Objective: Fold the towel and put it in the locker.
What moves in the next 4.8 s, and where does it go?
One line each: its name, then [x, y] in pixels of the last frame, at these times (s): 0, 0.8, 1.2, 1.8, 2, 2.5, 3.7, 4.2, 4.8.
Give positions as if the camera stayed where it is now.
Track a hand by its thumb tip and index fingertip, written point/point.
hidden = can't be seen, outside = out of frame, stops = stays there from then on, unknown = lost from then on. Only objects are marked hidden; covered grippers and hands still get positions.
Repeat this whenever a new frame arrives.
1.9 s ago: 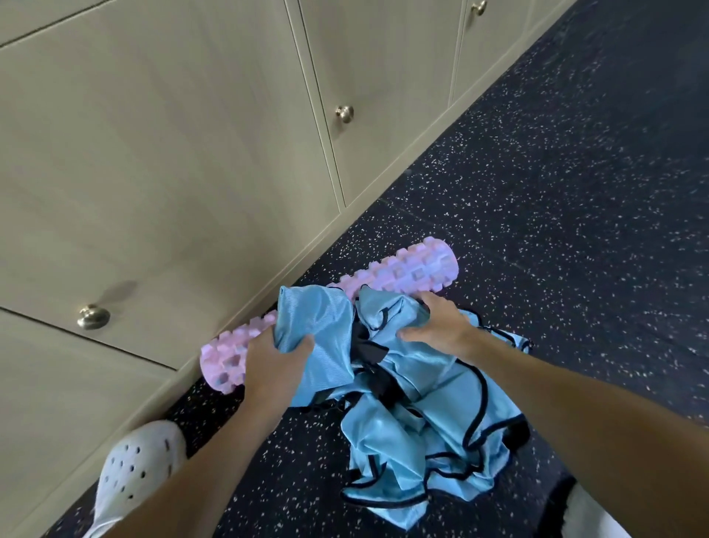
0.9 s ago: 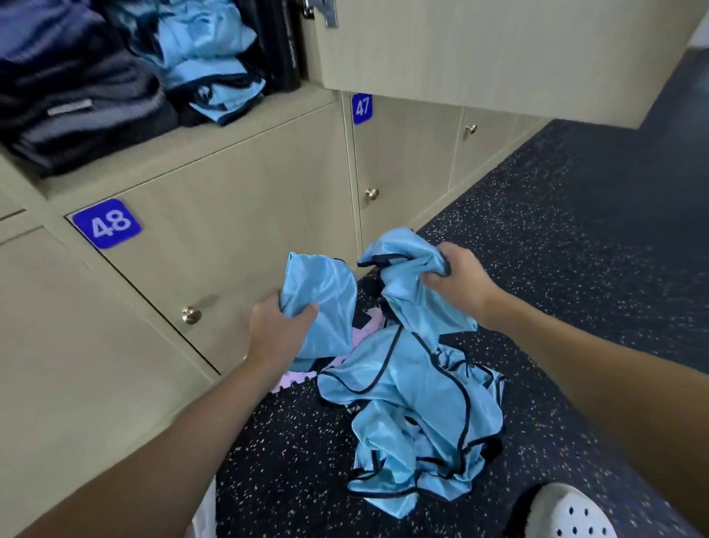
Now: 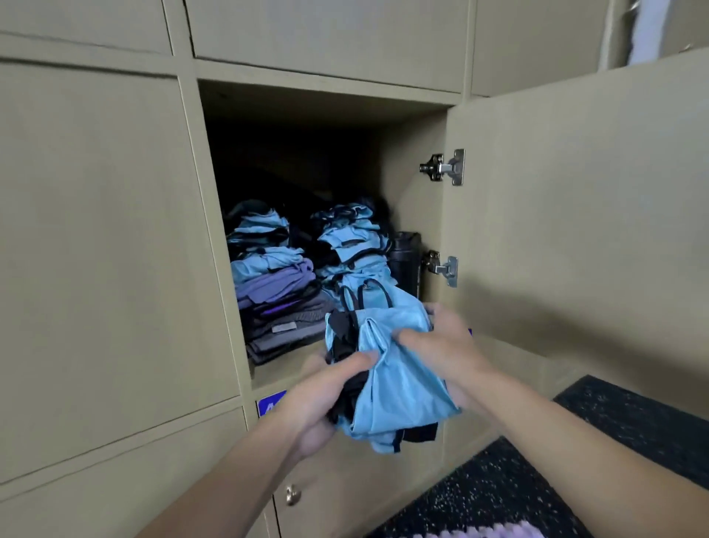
folded light blue vest with black trim: [390, 372] [342, 178] [330, 204] stops
left hand: [380, 355]/[379, 346] [327, 158]/[313, 168] [315, 193]/[305, 183] [325, 206]/[316, 198] [323, 210]/[310, 198] [325, 221]/[310, 203] outside outside outside
right hand: [393, 334]/[402, 315] [347, 165]/[363, 149] [341, 185]/[340, 178] [338, 209]/[343, 198] [334, 210]/[342, 199] [341, 209]/[346, 193] outside outside outside

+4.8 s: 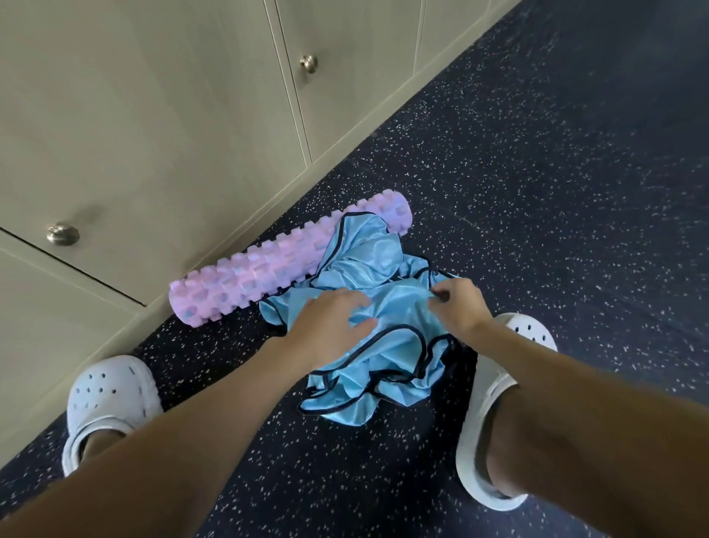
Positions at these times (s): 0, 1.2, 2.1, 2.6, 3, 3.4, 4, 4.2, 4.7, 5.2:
light blue vest with black trim: [382, 305] [149, 343] [242, 88] outside [106, 281] [205, 272] [1, 384] [10, 319] [173, 379] [189, 348]
right hand: [440, 301]/[439, 310] outside/[140, 39] unknown

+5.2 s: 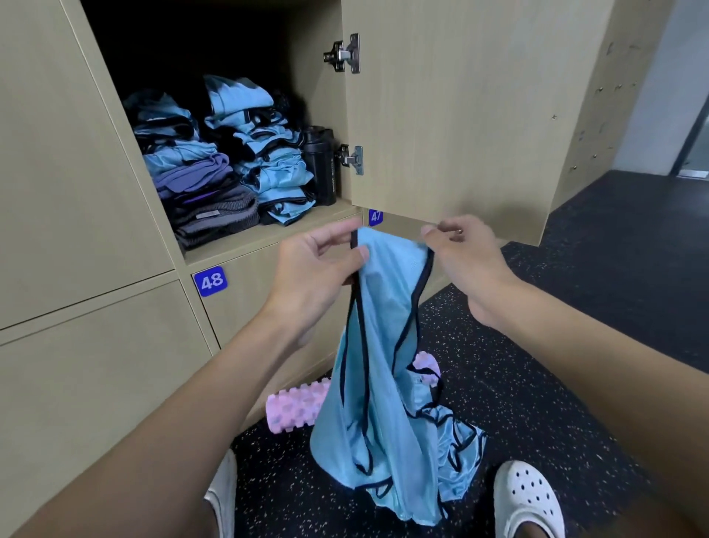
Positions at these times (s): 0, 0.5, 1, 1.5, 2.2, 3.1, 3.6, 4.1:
light blue vest with black trim: [379, 383] [357, 372] [375, 383] [390, 395] [370, 408] [332, 402] [303, 406] [309, 407]
left hand: [366, 253]/[364, 222] [353, 261]/[332, 210] [355, 261]/[351, 282] [365, 269]/[376, 259] [358, 256]/[371, 249] [332, 217]/[326, 221] [345, 254]/[330, 241] [327, 259]/[316, 267]
right hand: [426, 220]/[432, 223] [386, 252]/[379, 233] [385, 239]/[389, 246] [394, 240]/[396, 225] [363, 271]/[373, 290] [349, 313]/[356, 314] [325, 299]/[334, 315] [316, 301]/[326, 300]

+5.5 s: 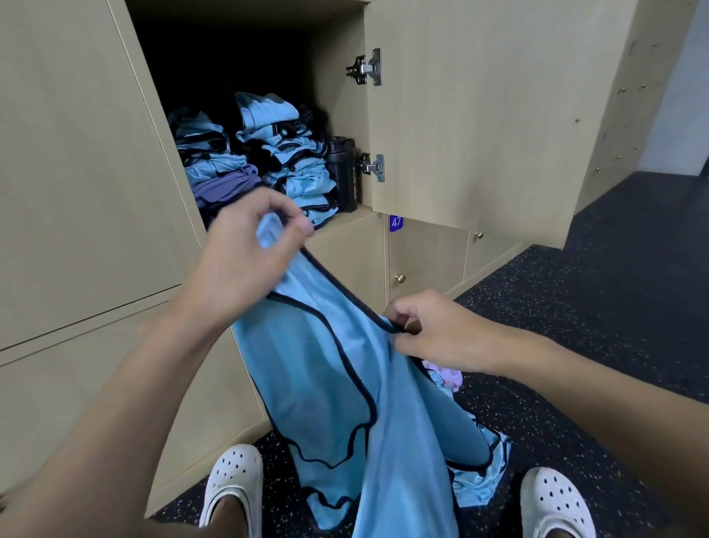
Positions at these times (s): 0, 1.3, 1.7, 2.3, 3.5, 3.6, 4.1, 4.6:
light blue vest with black trim: [354, 383] [385, 397] [395, 405] [387, 411] [371, 408] [370, 406] [371, 414] [369, 415]
left hand: [311, 219]/[304, 219] [353, 312]/[352, 312] [415, 310]/[407, 305] [418, 310]/[395, 277] [363, 280]/[355, 293] [359, 271]/[349, 281] [383, 275]/[384, 284] [396, 282]/[364, 316]
right hand: [391, 340]/[385, 342] [401, 320]/[399, 323] [395, 283]/[404, 278] [415, 267]/[420, 251] [406, 281]/[415, 294] [405, 277]/[414, 290] [400, 275]/[409, 282] [419, 290]/[396, 249]

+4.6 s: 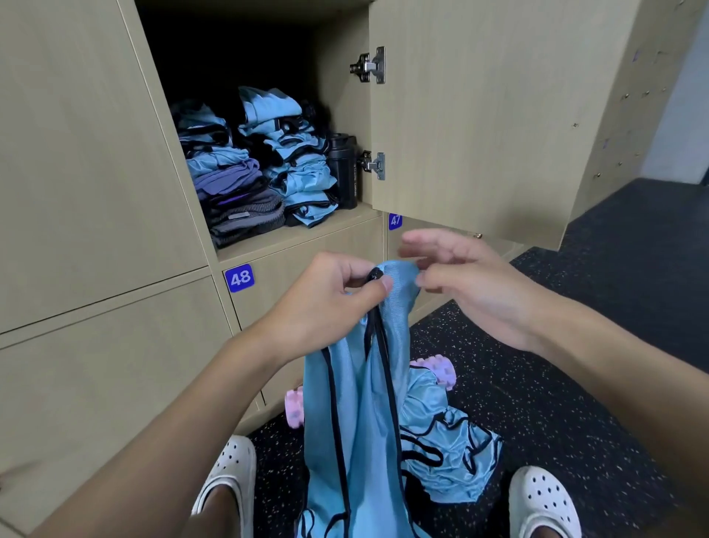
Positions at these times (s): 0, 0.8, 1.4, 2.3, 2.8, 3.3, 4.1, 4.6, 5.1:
light blue vest with black trim: [360, 405] [390, 388] [378, 383] [399, 367] [385, 359] [392, 376] [396, 361] [395, 349] [399, 357]
left hand: [390, 276]/[359, 309] [368, 253]/[377, 237] [340, 267]/[352, 250] [350, 246]/[350, 243] [384, 285]/[341, 209] [376, 240]/[305, 187] [365, 261]/[313, 195] [375, 264]/[322, 203] [355, 260]/[310, 214]
right hand: [413, 285]/[392, 245] [370, 294]/[361, 285] [381, 264]/[377, 275] [398, 239]/[422, 234] [408, 241]/[391, 248] [401, 302]/[410, 219] [409, 274]/[459, 198] [410, 273]/[453, 179] [422, 261]/[470, 187]

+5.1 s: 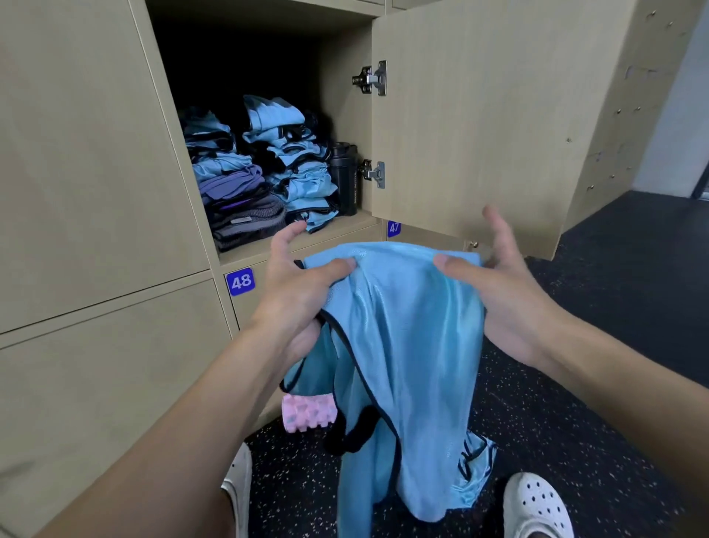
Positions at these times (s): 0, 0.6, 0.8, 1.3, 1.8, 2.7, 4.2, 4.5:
light blue vest with black trim: [399, 361] [415, 366] [402, 367] [424, 356] [396, 382] [385, 366] [410, 343] [396, 319]
left hand: [358, 266]/[315, 221] [373, 282]/[308, 231] [362, 278]/[305, 243] [426, 334]/[399, 268] [375, 312]/[369, 321] [389, 270]/[382, 283] [395, 309]/[383, 262] [380, 277]/[387, 269]
right hand: [423, 268]/[468, 198] [402, 307]/[438, 211] [420, 277]/[460, 201] [427, 274]/[462, 204] [413, 308]/[419, 285] [385, 315]/[398, 280] [379, 295]/[393, 240] [376, 344]/[392, 217]

